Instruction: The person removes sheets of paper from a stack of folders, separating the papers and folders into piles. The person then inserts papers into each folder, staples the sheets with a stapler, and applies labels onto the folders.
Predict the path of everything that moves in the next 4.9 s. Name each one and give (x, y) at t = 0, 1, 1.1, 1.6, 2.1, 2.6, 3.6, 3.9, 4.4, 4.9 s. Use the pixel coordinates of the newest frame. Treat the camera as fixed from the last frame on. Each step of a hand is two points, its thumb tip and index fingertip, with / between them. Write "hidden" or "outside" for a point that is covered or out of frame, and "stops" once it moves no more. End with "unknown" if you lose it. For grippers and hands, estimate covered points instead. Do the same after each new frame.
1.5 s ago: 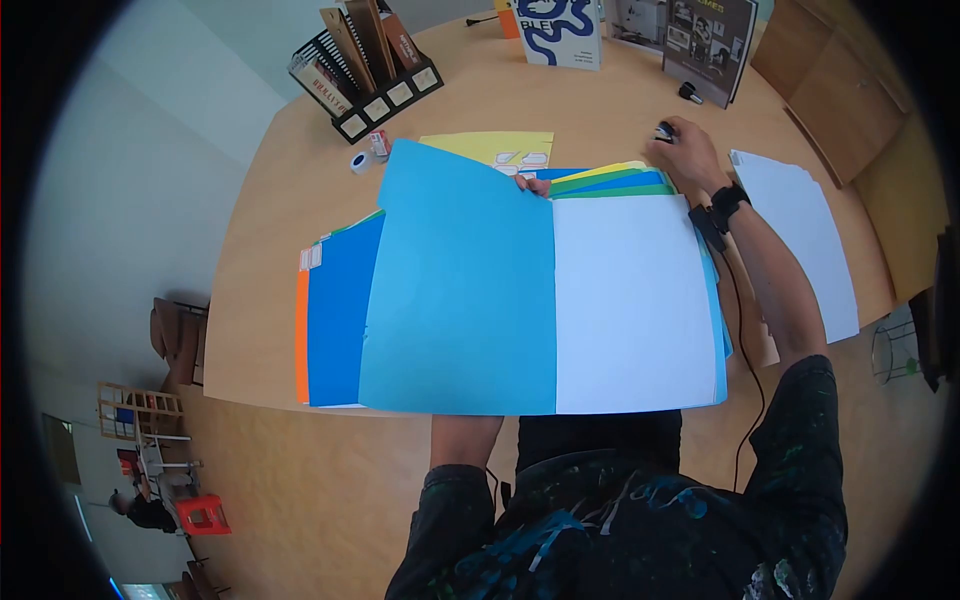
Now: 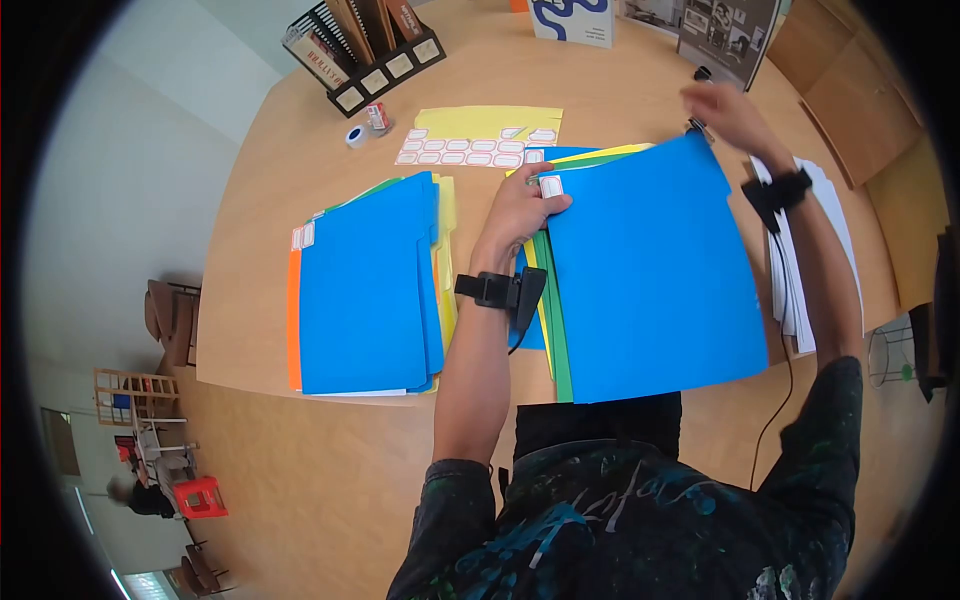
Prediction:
blue file folder: (654, 277) (640, 281) (638, 278) (635, 275) (423, 194) (372, 286) (348, 296) stops
green file folder: (561, 330) (561, 330) (561, 330) (561, 330) (561, 330) (630, 286) (634, 281) (632, 281) (638, 282) (565, 281)
left hand: (574, 199)/(555, 169) (561, 173)/(556, 180) (546, 159)/(556, 178) (596, 208)/(582, 186) (324, 184)/(299, 164) (330, 222)/(312, 210) (593, 186)/(582, 175) (595, 184)/(582, 174) (590, 176)/(577, 179) (529, 146)/(545, 141)
right hand: (685, 116)/(680, 102) (562, 158)/(560, 142) (563, 177)/(571, 156) (596, 142)/(596, 147) (658, 173)/(666, 153) (666, 195)/(681, 177) (666, 163)/(671, 170) (665, 163)/(670, 169) (682, 140)/(666, 158) (678, 164)/(676, 160)

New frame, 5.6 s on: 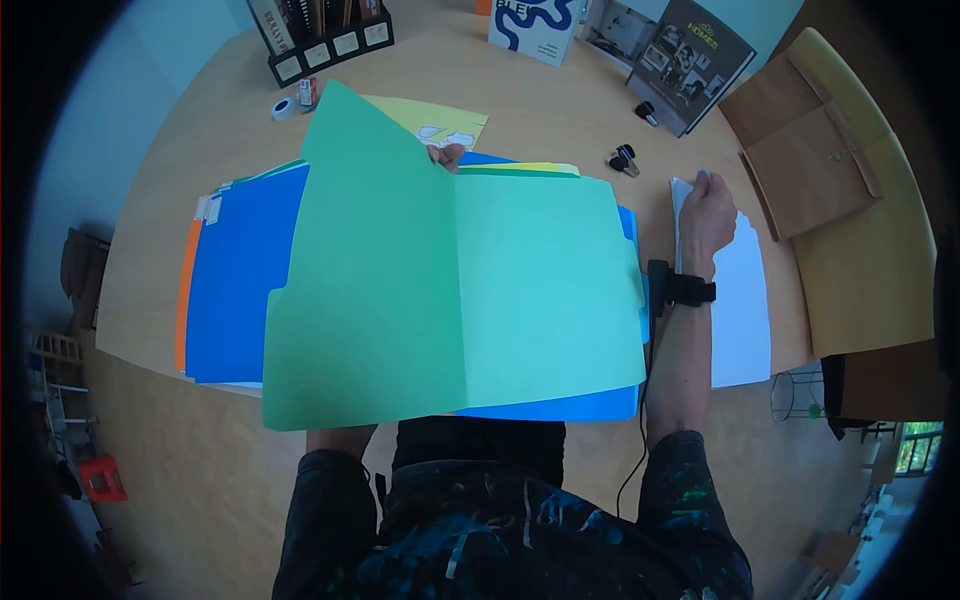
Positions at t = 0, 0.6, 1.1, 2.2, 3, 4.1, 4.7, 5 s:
green file folder: (459, 288) (439, 283) (446, 285) (445, 286) (449, 284) (542, 285) (520, 284) (521, 290)
white paper sheet: (727, 282) (532, 280) (541, 282) (544, 285) (544, 285) hidden hidden hidden
small black stapler: (622, 159) (622, 159) (622, 159) (611, 138) (627, 150) stops
left hand: (439, 163)/(456, 161) (428, 161)/(442, 158) (432, 164)/(442, 161) (465, 162)/(469, 159) (486, 164)/(484, 161) (470, 191)/(460, 162) (457, 178)/(454, 169) (485, 181)/(478, 157)
right hand: (704, 175)/(702, 178) (572, 304)/(553, 292) (543, 322)/(536, 241) (589, 151)/(603, 137) (607, 156)/(630, 145) (608, 173)/(609, 156) (462, 163)/(460, 130) (485, 158)/(491, 142)

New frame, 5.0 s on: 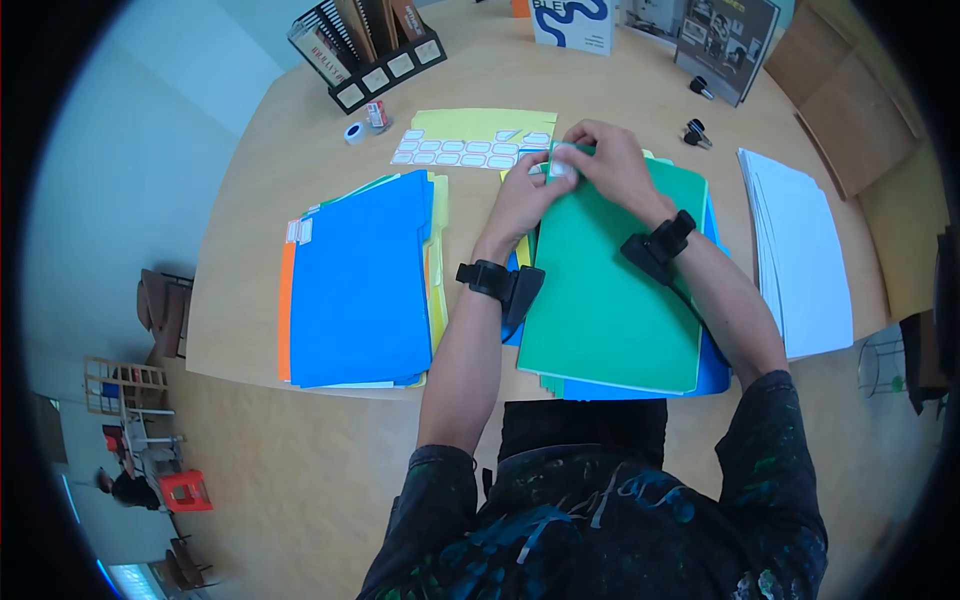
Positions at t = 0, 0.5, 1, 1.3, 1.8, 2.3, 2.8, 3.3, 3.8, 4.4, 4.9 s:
green file folder: (617, 273) (506, 191) (361, 291) (342, 290) stops
blue file folder: (711, 348) (711, 348) (640, 288) (620, 276) (627, 275) (625, 279) (637, 272) (539, 285) (545, 280) (528, 279) (535, 281)
white paper sheet: (798, 250) (798, 250) (798, 250) (798, 250) (798, 250) (798, 250) (798, 250) (808, 257) (759, 188) (626, 272) (620, 271)
left hand: (569, 175)/(557, 154) (342, 149)/(320, 130) (295, 242)/(279, 239) (521, 174)/(502, 165) (569, 175)/(552, 160) (551, 172)/(549, 170) (542, 156)/(548, 159) (471, 151)/(490, 161) (454, 166)/(478, 171) stops
right hand: (564, 154)/(566, 138) (677, 162)/(675, 156) (664, 223)/(676, 165) (653, 211)/(674, 165) (666, 169)/(659, 164) (678, 156)/(672, 173) (684, 161)/(679, 178) (764, 188)/(772, 190) (749, 157)/(745, 147) (645, 308)/(635, 253) (617, 307)/(581, 246)

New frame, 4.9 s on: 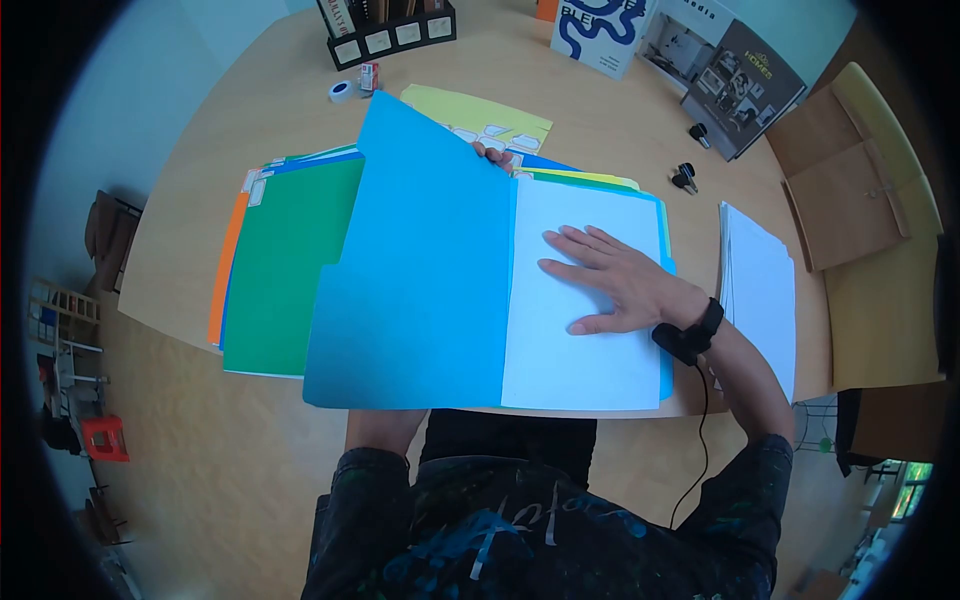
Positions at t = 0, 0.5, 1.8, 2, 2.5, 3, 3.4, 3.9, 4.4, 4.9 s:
blue file folder: (498, 288) (498, 288) (498, 286) (498, 287) (502, 289) (606, 303) (607, 293) (584, 300) (579, 296) (528, 193)
left hand: (439, 153)/(462, 161) (458, 151)/(482, 160) (489, 145)/(502, 152) (497, 148)/(507, 153) (527, 160)/(530, 156) (550, 192)/(538, 173) (534, 194)/(525, 179) (534, 188)/(526, 178) (535, 168)/(533, 181) (421, 106)/(394, 79)
right hand: (576, 330)/(550, 261) (649, 172)/(658, 150) (667, 174)/(691, 165) (623, 203)/(637, 168) (565, 306)/(562, 236) (600, 293)/(598, 242) (660, 198)/(658, 181) (539, 153)/(526, 141) (538, 173)/(548, 162) (677, 184)/(673, 179)

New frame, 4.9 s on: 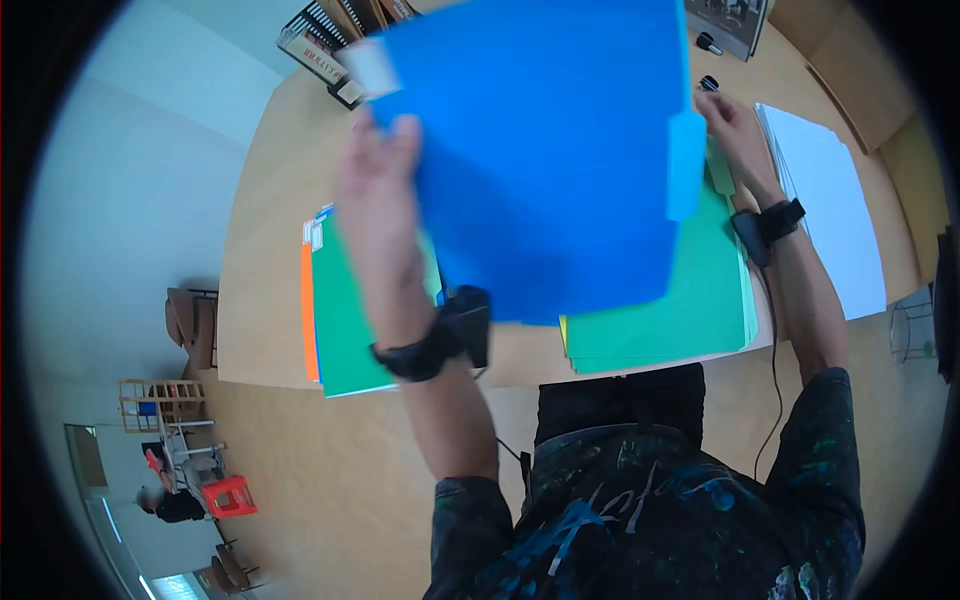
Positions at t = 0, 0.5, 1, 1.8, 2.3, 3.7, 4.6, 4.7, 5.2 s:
blue file folder: (540, 157) (381, 266) (347, 279) stops
green file folder: (682, 307) (661, 239) (651, 248) (676, 240) (572, 260) (527, 259) (542, 261) (543, 263) (533, 264)
white paper sheet: (828, 210) (828, 210) (828, 210) (828, 210) (836, 210) (610, 250) (639, 251) stops
left hand: (410, 120)/(382, 106) (312, 224)/(291, 220) (571, 140)/(542, 113) (582, 154)/(569, 144) (485, 132)/(502, 130) (452, 167)/(467, 160) (470, 156)/(487, 148) (475, 155)/(492, 147) (476, 150)/(494, 142)
right hand: (699, 100)/(696, 96) (682, 149)/(696, 123) (685, 145)/(683, 144) (689, 136)/(683, 119) (768, 118)/(775, 100) (651, 310)/(635, 276) (654, 240)/(631, 169) (671, 150)/(666, 95) (686, 89)/(695, 70)

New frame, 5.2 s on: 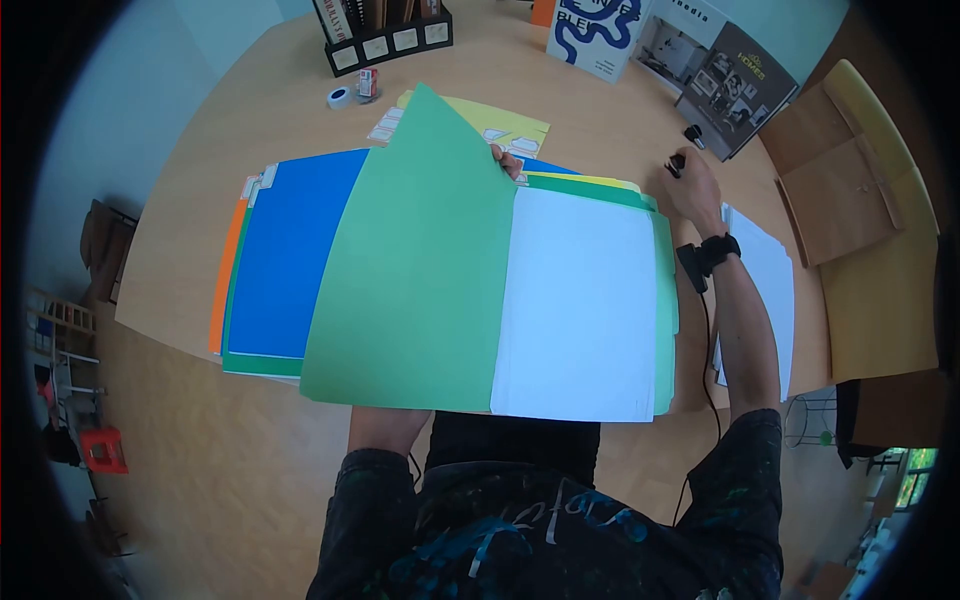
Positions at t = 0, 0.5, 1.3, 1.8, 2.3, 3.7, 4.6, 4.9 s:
green file folder: (492, 294) (493, 294) (495, 295) (501, 294) (504, 293) (584, 301) (548, 222) (315, 190)
small black stapler: (677, 165) (590, 149) (688, 185) stops
left hand: (455, 162)/(473, 160) (484, 156)/(500, 156) (511, 165)/(523, 160) (516, 169)/(524, 160) (529, 173)/(533, 160) (537, 205)/(528, 189) (469, 117)/(456, 91) (245, 124)/(259, 110)
right hand: (663, 171)/(678, 157) (577, 168)/(589, 145) (611, 236)/(617, 187) (566, 329)/(560, 251) (573, 329)/(564, 251) (535, 154)/(527, 139) (703, 153)/(684, 151) (643, 205)/(652, 193)

